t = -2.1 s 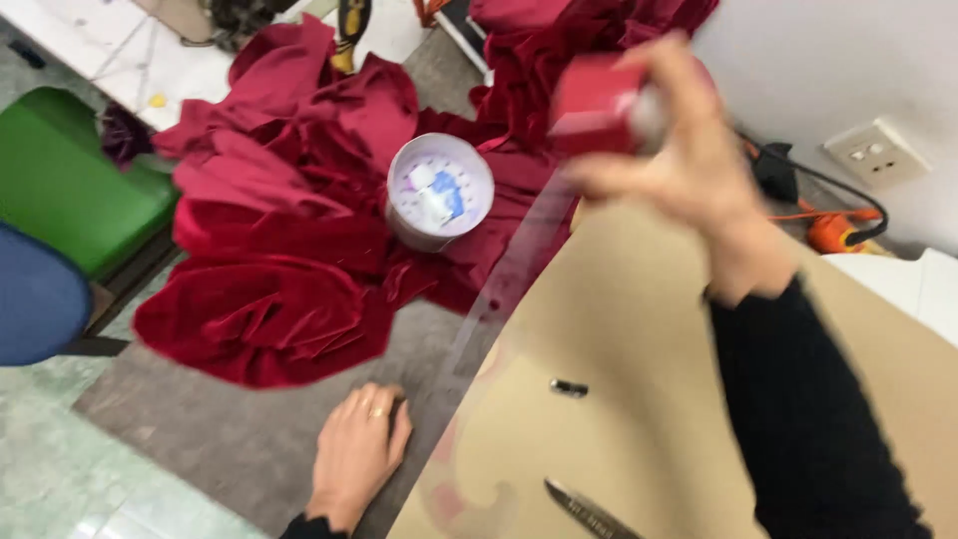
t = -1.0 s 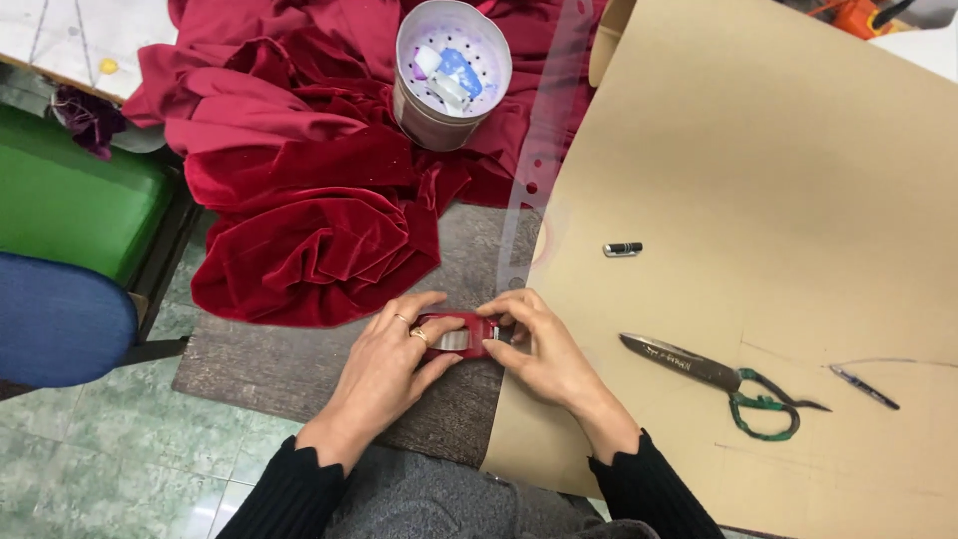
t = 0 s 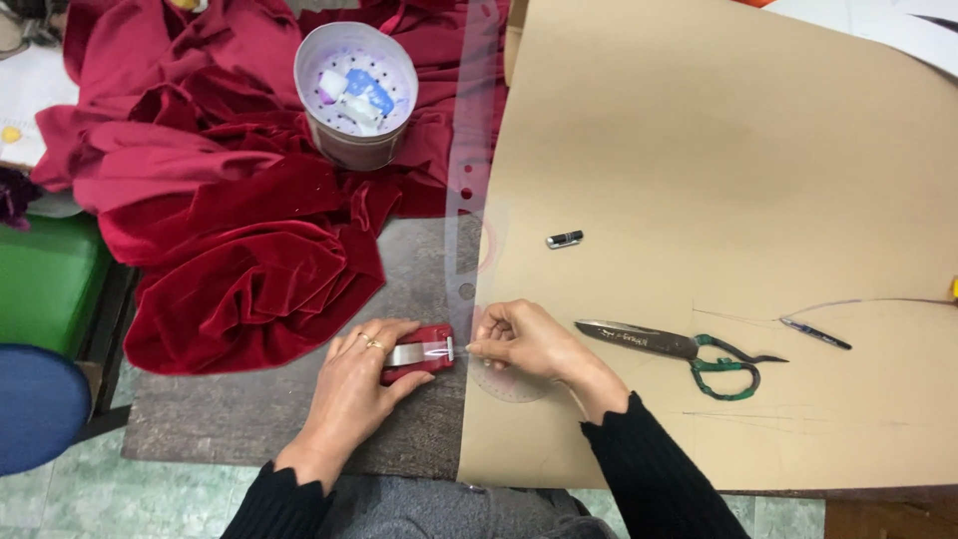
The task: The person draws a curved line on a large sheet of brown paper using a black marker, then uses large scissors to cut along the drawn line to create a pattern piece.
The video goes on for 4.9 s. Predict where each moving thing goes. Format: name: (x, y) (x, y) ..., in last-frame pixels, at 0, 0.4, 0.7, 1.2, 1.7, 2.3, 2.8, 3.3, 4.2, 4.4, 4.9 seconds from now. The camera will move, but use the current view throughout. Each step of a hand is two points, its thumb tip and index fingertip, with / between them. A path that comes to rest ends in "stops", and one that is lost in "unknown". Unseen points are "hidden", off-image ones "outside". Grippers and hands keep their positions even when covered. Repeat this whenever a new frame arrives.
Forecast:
red tape dispenser: (419, 353) (413, 352) (377, 335) stops
small piece of clear tape: (458, 350) (514, 321) (708, 336) (813, 373) (847, 378) (904, 310) (838, 301) (821, 305) (804, 310) stops
left hand: (430, 376)/(417, 326) (425, 376)/(411, 330) (438, 338)/(397, 272) (889, 384)/(861, 376) (919, 383)/(910, 390) (855, 324)/(856, 296) (841, 320)/(842, 281) (872, 300)/(855, 309) (833, 303)/(826, 309) stops
right hand: (465, 350)/(479, 349) (529, 316)/(542, 322) (741, 331)/(749, 336) (895, 384)/(902, 385) outside/(932, 382) outside (897, 298)/(896, 300) (884, 303)/(882, 304) (869, 304)/(870, 304) stops

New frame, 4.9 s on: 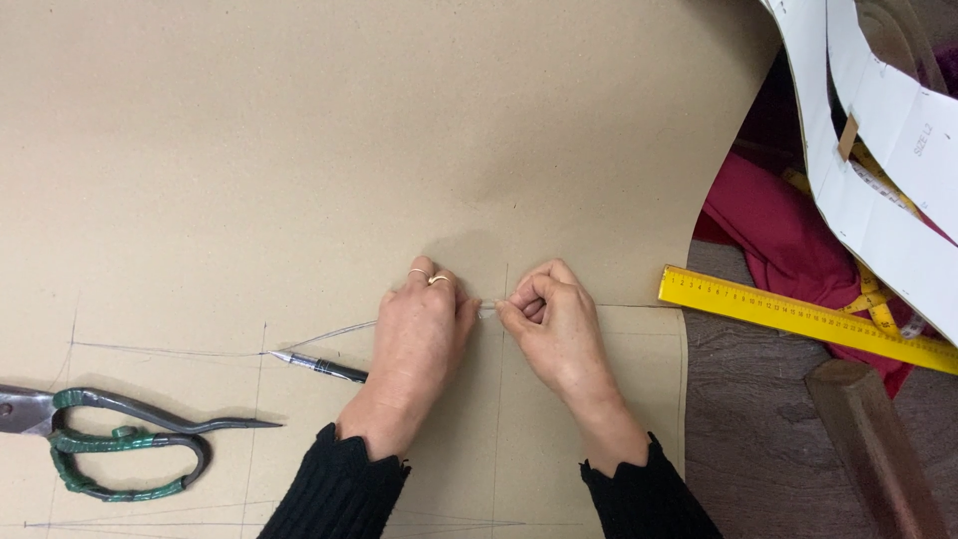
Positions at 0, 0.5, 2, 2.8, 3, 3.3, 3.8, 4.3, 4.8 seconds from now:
left hand: (469, 302)/(457, 309) (470, 302)/(457, 308) (467, 302)/(449, 304) (476, 306)/(451, 302) (461, 302)/(445, 296) (428, 318)/(432, 305) (71, 469)/(86, 439) outside outside
right hand: (506, 306)/(508, 307) (505, 308)/(507, 309) (505, 307)/(512, 310) (513, 292)/(537, 304) (523, 294)/(540, 301) (530, 300)/(541, 304) (533, 288)/(529, 305) (370, 398)/(387, 374) (364, 384)/(364, 374)

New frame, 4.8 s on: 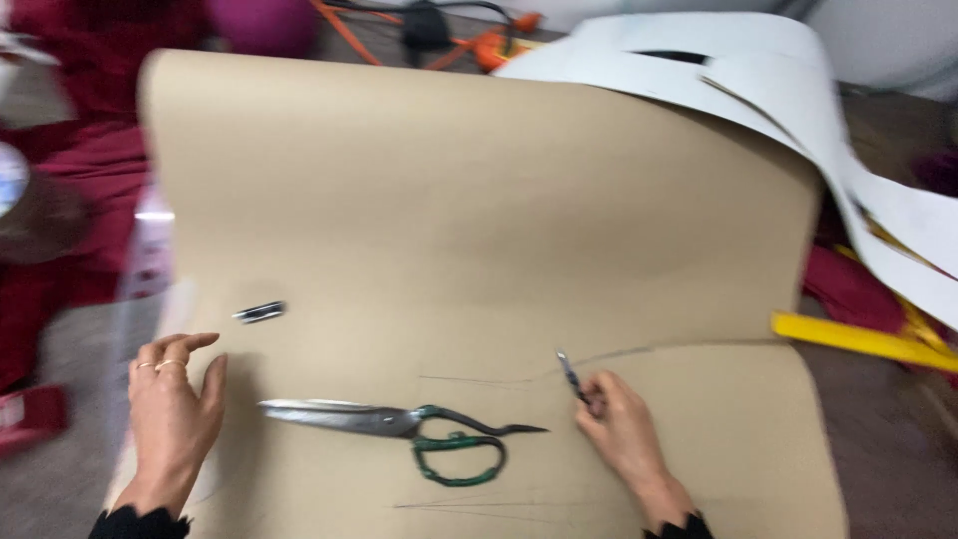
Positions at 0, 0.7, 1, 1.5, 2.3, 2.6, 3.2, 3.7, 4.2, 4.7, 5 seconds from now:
black marker pen: (578, 386) (807, 374) (758, 309) (680, 309) (656, 299) (663, 297) stops
left hand: (223, 363)/(218, 336) (598, 435)/(608, 416) (641, 432)/(623, 403) (673, 406)/(641, 381) (670, 397)/(641, 370) stops
right hand: (582, 410)/(586, 400) (787, 375)/(778, 358) (760, 305)/(718, 300) (673, 329)/(666, 331) (654, 318)/(656, 321) (661, 314)/(655, 321) (658, 314)/(653, 321) (657, 317)/(648, 324) (658, 315)/(652, 321) stops

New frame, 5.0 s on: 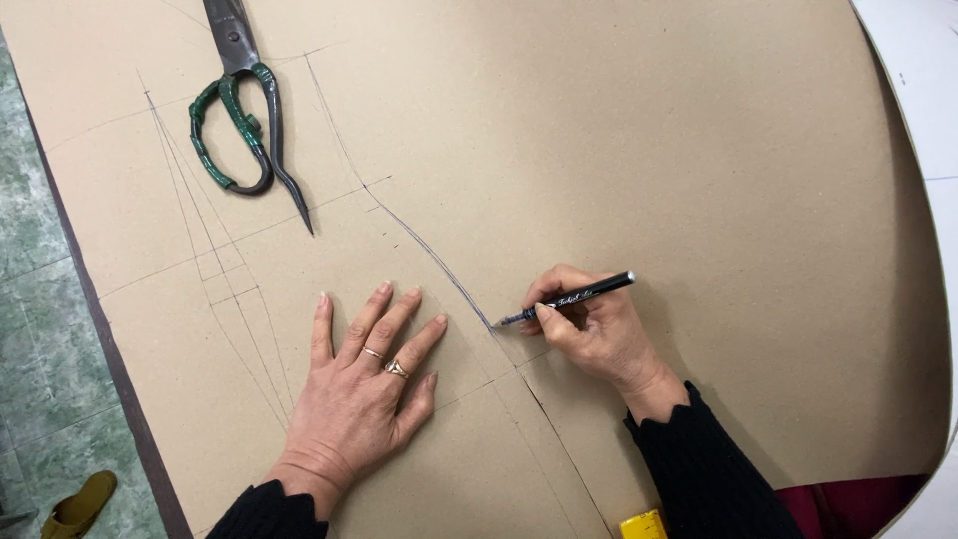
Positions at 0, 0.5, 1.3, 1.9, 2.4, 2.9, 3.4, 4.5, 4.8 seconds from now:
right hand: (536, 309)/(526, 313) (543, 315)/(534, 322) (545, 317)/(536, 328) (549, 325)/(541, 334) (544, 326)/(539, 336) (543, 317)/(535, 327) (546, 322)/(541, 332) stops

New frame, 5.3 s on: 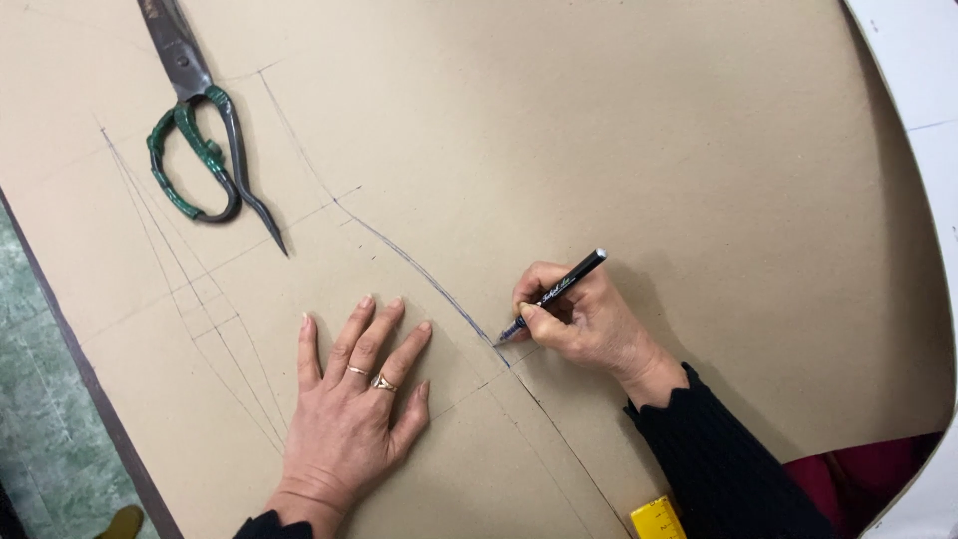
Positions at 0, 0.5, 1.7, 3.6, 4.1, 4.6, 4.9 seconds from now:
black marker pen: (551, 298) (611, 282) (675, 254) hidden outside stops
large green-handled scissors: (195, 87) (195, 87) (195, 87) (195, 87) (195, 87) (200, 88) (230, 112)
left hand: (424, 386)/(428, 324) (425, 382)/(431, 324) (423, 388)/(426, 330) (423, 373)/(427, 313) (409, 363)/(412, 313) (260, 143)/(166, 86) (269, 117)/(206, 121)
right hand: (524, 309)/(524, 320) (516, 304)/(517, 317) (526, 276)/(507, 263) unknown

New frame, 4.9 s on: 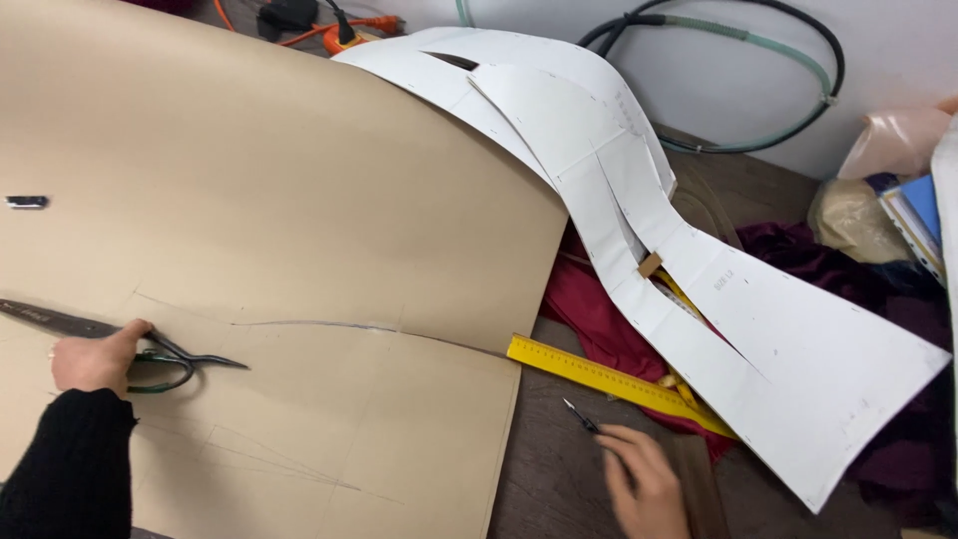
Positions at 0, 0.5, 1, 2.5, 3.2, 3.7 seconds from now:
large green-handled scissors: (120, 335) (272, 358) (529, 359) (480, 352) (494, 349) (503, 355)
left hand: (150, 322)/(103, 358) (288, 347)/(298, 380) (554, 436)/(486, 371) unknown
right hand: (611, 456)/(597, 440) (381, 408)/(364, 354) (551, 393)/(528, 365) (492, 365)/(507, 369) (507, 353)/(506, 346) (514, 363)/(519, 347)

